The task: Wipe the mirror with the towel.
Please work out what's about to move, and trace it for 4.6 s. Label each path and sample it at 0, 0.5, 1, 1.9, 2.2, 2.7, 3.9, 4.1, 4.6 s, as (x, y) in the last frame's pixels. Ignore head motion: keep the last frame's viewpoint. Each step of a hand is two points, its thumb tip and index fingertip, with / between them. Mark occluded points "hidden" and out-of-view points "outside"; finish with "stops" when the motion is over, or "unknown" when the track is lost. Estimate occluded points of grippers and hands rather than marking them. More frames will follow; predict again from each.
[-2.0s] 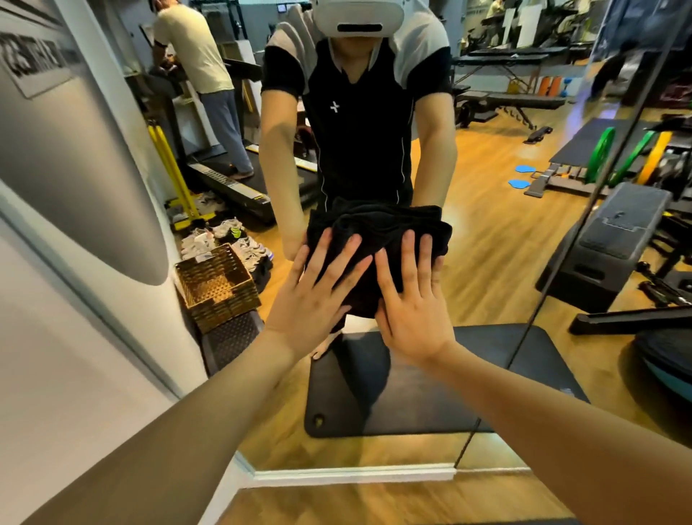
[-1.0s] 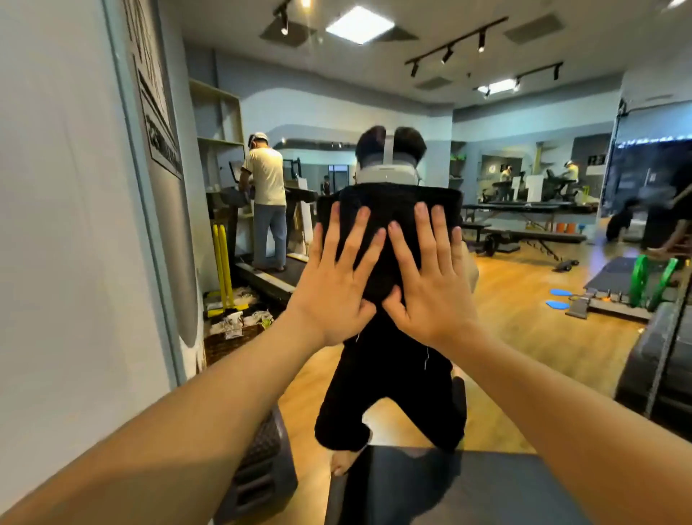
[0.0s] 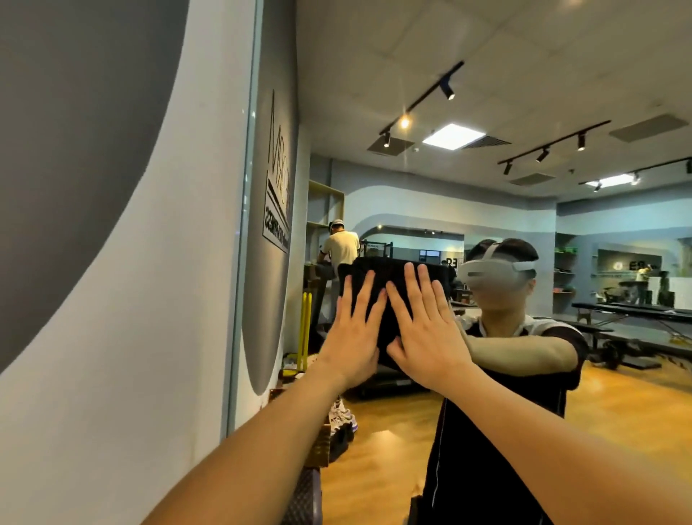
black towel: (391, 305) (357, 254) (360, 255) (340, 276) (286, 237) (275, 294) (597, 347) (624, 361) (632, 430)
left hand: (378, 341)/(383, 283) (345, 278)/(348, 237) (346, 262)/(347, 241) (324, 279)/(323, 245) (269, 246)/(269, 215) (268, 306)/(265, 271) (621, 379)/(613, 316) (649, 394)/(641, 332) (646, 471)/(641, 406)
right hand: (393, 330)/(396, 278) (364, 267)/(354, 222) (352, 269)/(352, 227) (331, 279)/(333, 238) (273, 243)/(276, 207) (269, 307)/(273, 269) (641, 380)/(639, 315) (668, 398)/(671, 333) (672, 470)/(672, 403)

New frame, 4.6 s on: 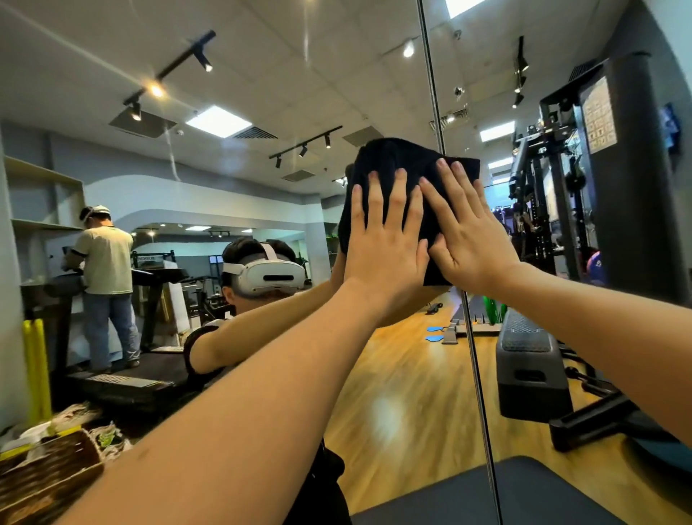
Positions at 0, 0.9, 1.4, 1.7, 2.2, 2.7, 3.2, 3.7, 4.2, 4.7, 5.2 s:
black towel: (409, 213) (226, 232) (14, 235) outside outside outside outside (72, 369) (247, 349) (363, 334) (427, 333)
left hand: (424, 238)/(411, 183) (207, 273)/(198, 205) (2, 274)/outside outside outside outside outside (88, 410)/(55, 340) (265, 385)/(235, 322) (389, 371)/(360, 312) (448, 370)/(424, 311)
right hand: (436, 235)/(427, 179) (220, 258)/(225, 189) outside outside outside outside outside (113, 398)/(82, 325) (288, 371)/(258, 310) (401, 355)/(379, 299) (453, 353)/(438, 299)

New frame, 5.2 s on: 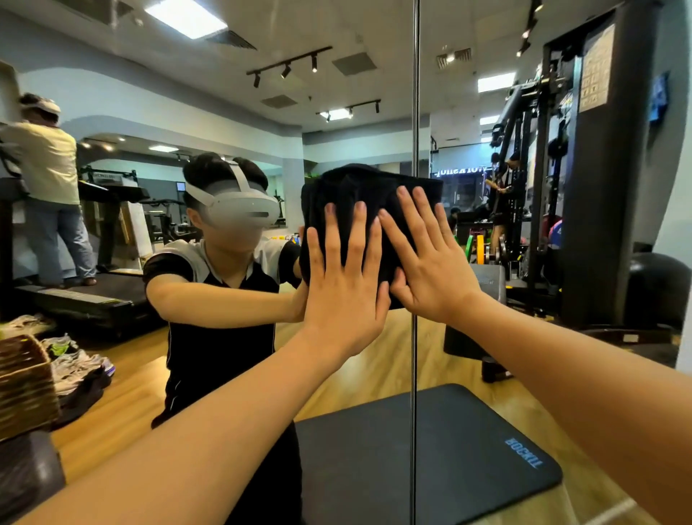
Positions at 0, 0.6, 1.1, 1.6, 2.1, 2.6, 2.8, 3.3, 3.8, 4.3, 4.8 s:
black towel: (371, 240) (380, 299) (371, 314) (296, 342) (158, 373) outside outside outside outside outside outside
left hand: (385, 277)/(369, 216) (385, 343)/(377, 282) (367, 359)/(361, 297) (281, 394)/(277, 327) (127, 444)/(122, 370) outside outside outside outside outside outside
right hand: (394, 264)/(387, 209) (398, 325)/(395, 272) (385, 341)/(379, 286) (308, 374)/(301, 313) (161, 421)/(145, 351) outside outside outside outside outside outside

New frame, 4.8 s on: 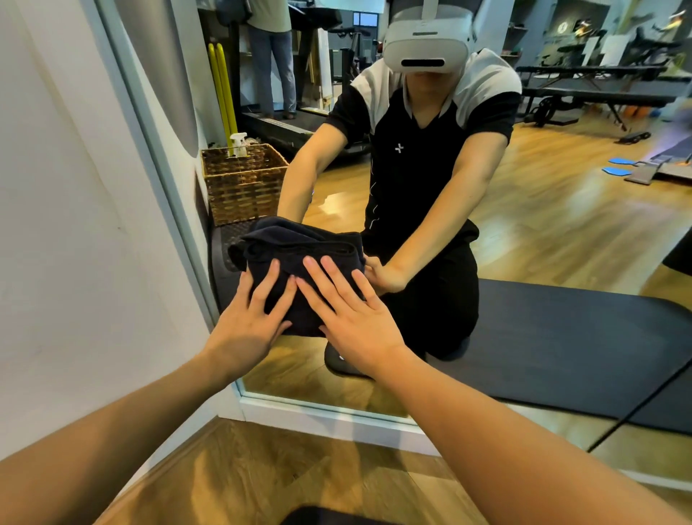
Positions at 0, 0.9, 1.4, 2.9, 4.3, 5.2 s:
black towel: (301, 277) (489, 308) (622, 331) (565, 384) (345, 358) (260, 356)
left hand: (289, 315)/(287, 274) (479, 358)/(488, 306) (593, 362)/(626, 330) (509, 414)/(551, 385) (296, 387)/(324, 362) (227, 399)/(239, 365)
right hand: (327, 316)/(306, 272) (517, 352)/(516, 309) (642, 374)/(650, 329) (591, 427)/(568, 388) (363, 397)/(340, 362) (265, 391)/(250, 360)

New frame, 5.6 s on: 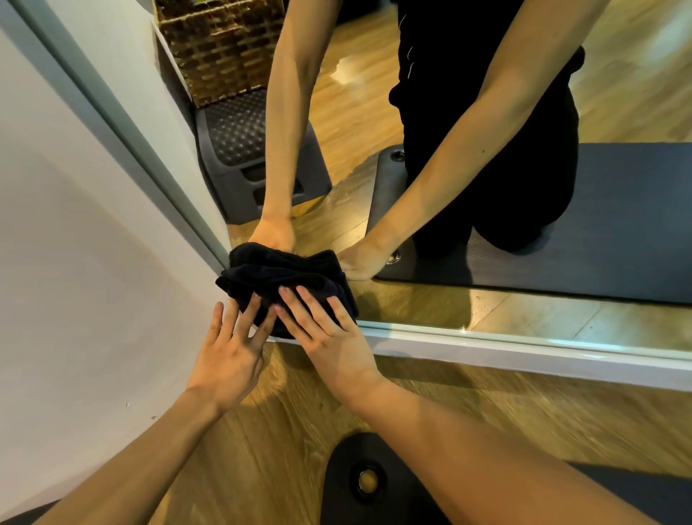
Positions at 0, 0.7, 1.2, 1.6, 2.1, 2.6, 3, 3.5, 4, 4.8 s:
black towel: (290, 292) (304, 307) (399, 322) (480, 334) (577, 348) outside outside outside outside hidden
left hand: (261, 346)/(267, 303) (278, 369)/(293, 318) (360, 386)/(387, 337) (433, 394)/(468, 347) (546, 401)/(581, 355) (669, 418)/outside outside outside outside unknown
right hand: (314, 339)/(279, 301) (345, 351)/(319, 307) (450, 367)/(423, 320) (543, 385)/(515, 337) (668, 403)/(624, 352) outside outside outside outside unknown

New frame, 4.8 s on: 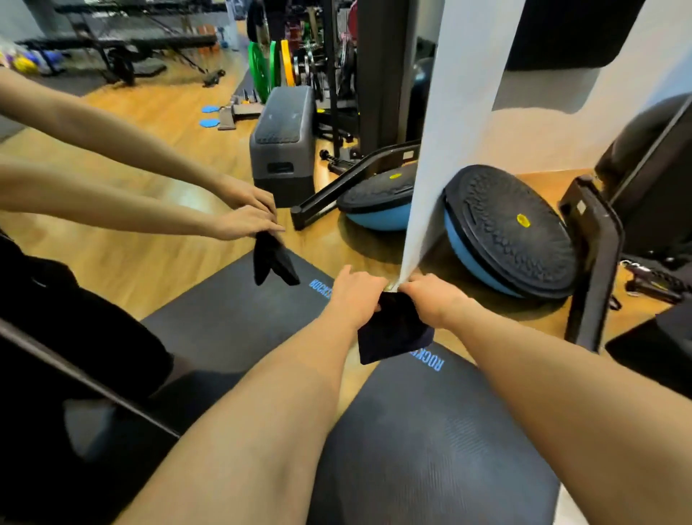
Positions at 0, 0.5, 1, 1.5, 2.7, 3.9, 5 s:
black towel: (393, 326) (377, 270) (341, 178) hidden hidden hidden hidden
left hand: (374, 300)/(374, 296) (354, 234)/(355, 225) (303, 113)/(308, 86) unknown
right hand: (417, 306)/(406, 298) (408, 243)/(392, 235) (398, 137)/(361, 117) unknown

